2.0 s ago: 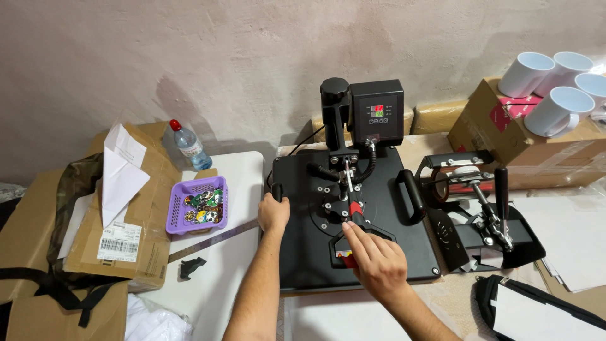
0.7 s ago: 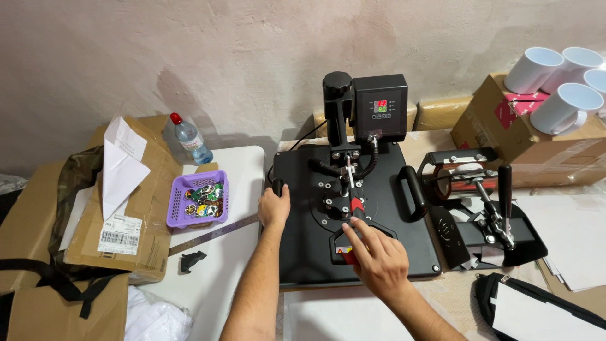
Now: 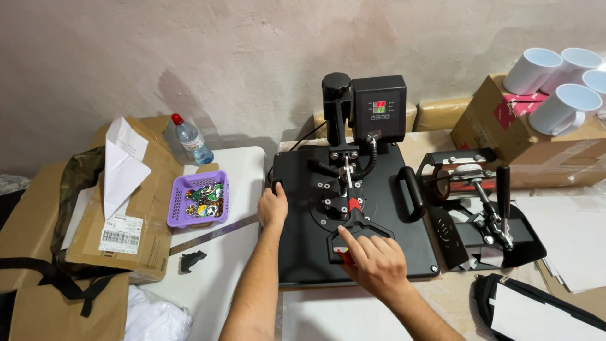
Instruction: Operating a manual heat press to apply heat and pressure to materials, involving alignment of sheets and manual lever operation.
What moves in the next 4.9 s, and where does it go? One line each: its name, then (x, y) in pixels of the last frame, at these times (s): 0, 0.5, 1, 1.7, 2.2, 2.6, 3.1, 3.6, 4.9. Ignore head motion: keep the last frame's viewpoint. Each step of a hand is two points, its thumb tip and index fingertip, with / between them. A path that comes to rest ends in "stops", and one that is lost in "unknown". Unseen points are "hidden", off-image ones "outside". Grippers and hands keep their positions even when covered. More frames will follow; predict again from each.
right hand: (336, 253)/(341, 226) (320, 267)/(342, 229) (326, 221)/(364, 196) (335, 212)/(362, 220) stops

